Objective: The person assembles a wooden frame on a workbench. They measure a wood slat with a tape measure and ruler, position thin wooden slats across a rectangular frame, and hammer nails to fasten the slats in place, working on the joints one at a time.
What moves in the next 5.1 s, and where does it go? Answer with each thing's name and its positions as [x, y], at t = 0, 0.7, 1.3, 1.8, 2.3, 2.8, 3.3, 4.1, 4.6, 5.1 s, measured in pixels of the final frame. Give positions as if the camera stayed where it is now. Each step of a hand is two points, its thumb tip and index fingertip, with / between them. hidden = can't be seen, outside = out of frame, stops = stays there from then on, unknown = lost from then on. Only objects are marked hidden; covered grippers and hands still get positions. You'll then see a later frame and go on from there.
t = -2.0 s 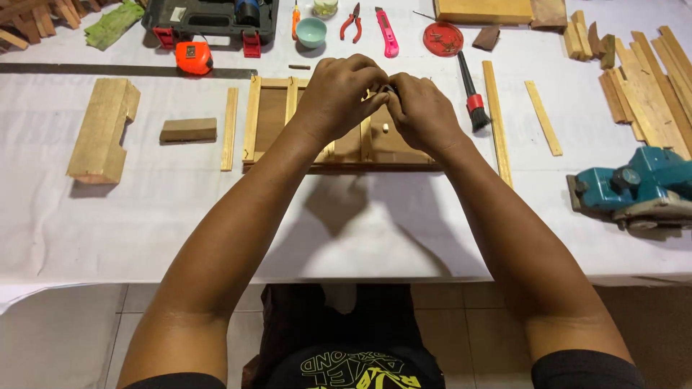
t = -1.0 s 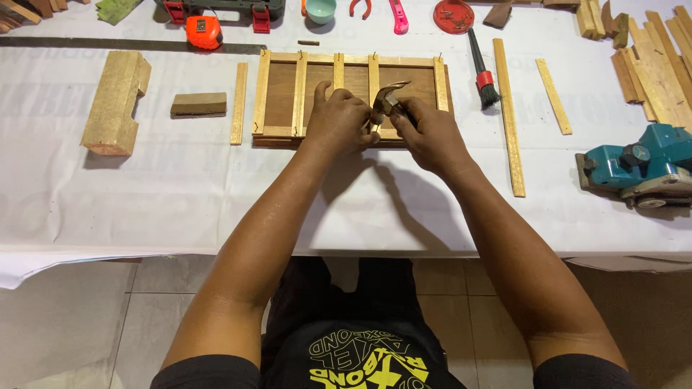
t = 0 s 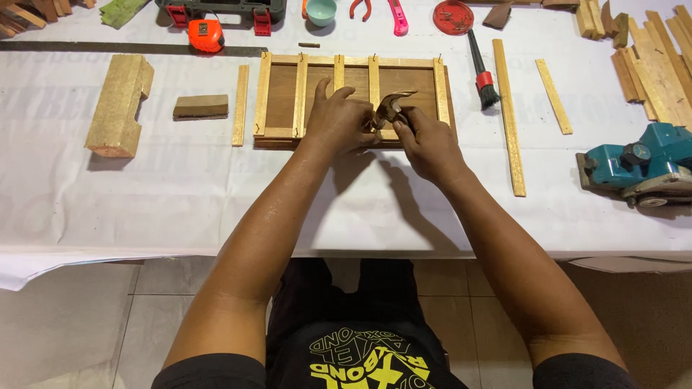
claw hammer with short dark handle: [397, 113] [397, 117] [395, 115] [394, 113] [411, 98] [400, 32] [385, 27] [378, 29] stops
left hand: [377, 143]/[371, 127] [378, 140]/[371, 127] [375, 141]/[368, 128] [375, 140]/[371, 122] [372, 122]/[376, 86] [393, 36]/[381, 22] [374, 33]/[367, 23] [413, 30]/[411, 12] [529, 68]/[534, 53] [482, 75]/[483, 62]
right hand: [397, 122]/[401, 115] [398, 125]/[402, 119] [396, 126]/[402, 125] [396, 123]/[398, 113] [412, 107]/[415, 90] [404, 47]/[405, 23] [386, 35]/[387, 25] [420, 40]/[424, 21] [547, 68]/[558, 49] [489, 81]/[496, 65]

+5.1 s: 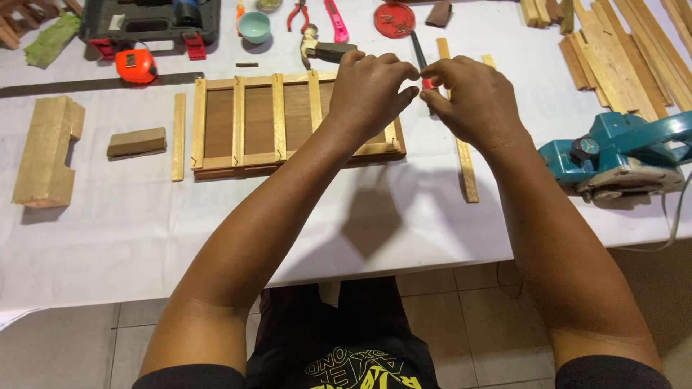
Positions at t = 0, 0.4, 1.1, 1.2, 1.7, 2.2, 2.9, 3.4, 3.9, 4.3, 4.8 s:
claw hammer with short dark handle: [325, 50] [325, 50] [325, 50] [325, 50] [325, 50] [325, 50] [325, 50] [325, 50] [325, 50] [286, 6] [293, 4]
small metal nail punch: [247, 65] [244, 65] [241, 66] [241, 65] [260, 70] [286, 114] [345, 109] stops
left hand: [414, 91]/[413, 77] [287, 55]/[284, 43] [224, 59]/[222, 64] [224, 61]/[222, 65] [246, 70]/[243, 65] [273, 113]/[275, 109] [328, 106]/[328, 110] [323, 109]/[321, 112] [298, 50]/[296, 48] [297, 40]/[296, 34] [309, 48]/[307, 35]
right hand: [423, 96]/[429, 77] [297, 64]/[297, 46] [250, 52]/[251, 56] [246, 56]/[248, 56] [269, 68]/[266, 63] [293, 119]/[296, 116] [353, 109]/[355, 106] [350, 109]/[349, 105] [326, 59]/[325, 44] [311, 57]/[318, 42] [319, 51]/[327, 36]

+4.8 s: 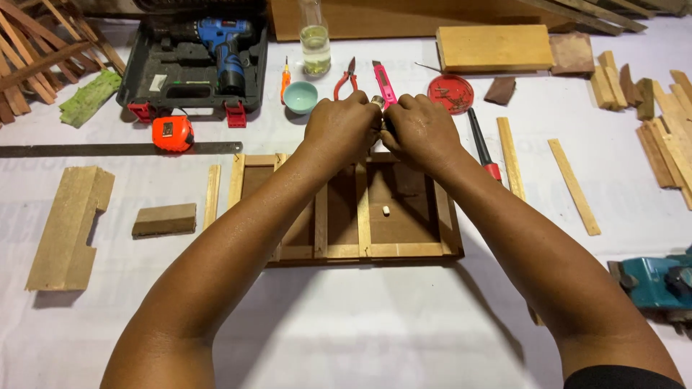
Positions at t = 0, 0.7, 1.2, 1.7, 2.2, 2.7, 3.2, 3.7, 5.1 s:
claw hammer with short dark handle: [383, 119] [433, 164] [434, 162] [408, 197] [392, 220] [395, 210] [395, 197] [390, 196] [388, 228]
small metal nail punch: [405, 194] hidden hidden [366, 186] [364, 194] [368, 185] [364, 176] [364, 177] hidden
left hand: [373, 131]/[372, 117] [403, 187]/[422, 137] [376, 179]/[395, 151] [364, 198]/[368, 189] [356, 206]/[361, 197] [359, 196]/[367, 189] [362, 187]/[362, 180] [360, 186]/[363, 180] [361, 202]/[364, 198]
right hand: [383, 134]/[394, 119] [427, 180]/[442, 169] [431, 170]/[445, 158] [398, 209]/[404, 198] [389, 231]/[390, 205] [393, 220]/[393, 195] [395, 210]/[395, 185] [391, 208]/[387, 182] [394, 236]/[387, 210]

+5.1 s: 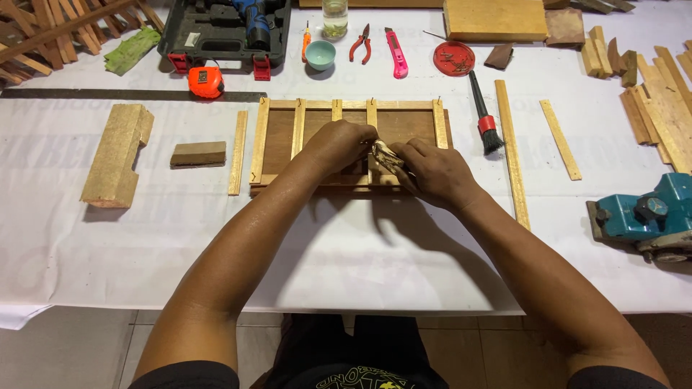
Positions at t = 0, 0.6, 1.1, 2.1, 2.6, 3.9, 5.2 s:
claw hammer with short dark handle: [394, 161] [401, 133] [417, 118] [388, 69] [368, 66] stops
small metal nail punch: hidden hidden hidden hidden [401, 144] [413, 100] [422, 70]
left hand: [370, 146]/[372, 144] [375, 144]/[376, 136] [386, 132]/[384, 133] [368, 72]/[375, 50] [350, 73]/[351, 70] [403, 96]/[398, 100] [463, 100]/[463, 104]
right hand: [398, 171]/[394, 145] [403, 151]/[403, 121] [416, 129]/[423, 109] [390, 78]/[389, 58] [373, 70]/[369, 62] [423, 99]/[424, 98] [482, 109]/[479, 102]

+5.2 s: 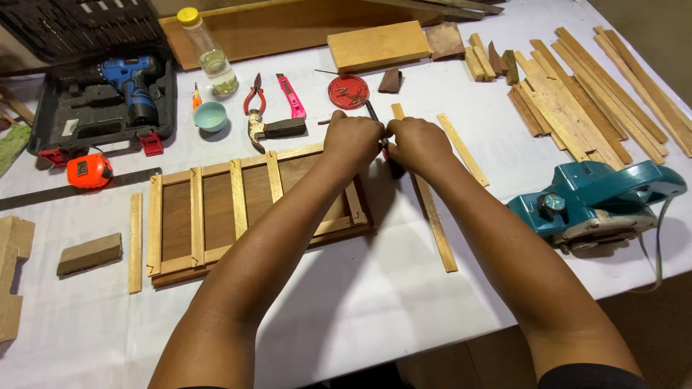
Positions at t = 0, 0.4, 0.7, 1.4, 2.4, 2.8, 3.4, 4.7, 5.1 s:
black brush with red collar: [382, 138] [391, 132] [383, 117] [278, 165] [265, 143] [264, 174] [254, 149] [266, 144] [262, 122]
left hand: [373, 140]/[374, 143] [379, 141]/[382, 145] [369, 141]/[380, 132] [285, 222]/[266, 165] [285, 228]/[258, 164] [285, 229]/[259, 169] [283, 230]/[259, 172] [284, 228]/[264, 189] [284, 208]/[263, 169]
right hand: [393, 146]/[389, 138] [401, 150]/[403, 142] [384, 134]/[394, 119] [293, 182]/[290, 163] [275, 159]/[280, 136] [280, 193]/[284, 172] [264, 156]/[268, 140] [278, 159]/[284, 138] [269, 134]/[275, 115]

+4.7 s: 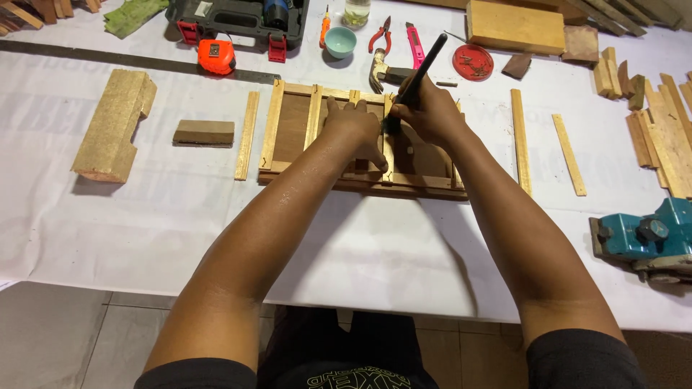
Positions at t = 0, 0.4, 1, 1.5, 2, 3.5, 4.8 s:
black brush with red collar: [412, 86] [429, 62] [448, 78] [518, 110] [504, 161] [505, 104] [505, 104]
left hand: [380, 174]/[367, 134] [383, 156]/[374, 114] [403, 135]/[396, 114] [493, 162]/[478, 122] [486, 186]/[491, 162] [310, 76]/[313, 48] [232, 101]/[238, 99]
right hand: [394, 109]/[407, 92] [402, 81]/[417, 64] [410, 103]/[423, 89] [491, 131]/[496, 118] [492, 176]/[497, 166] [313, 69]/[316, 56] [212, 114]/[229, 105]

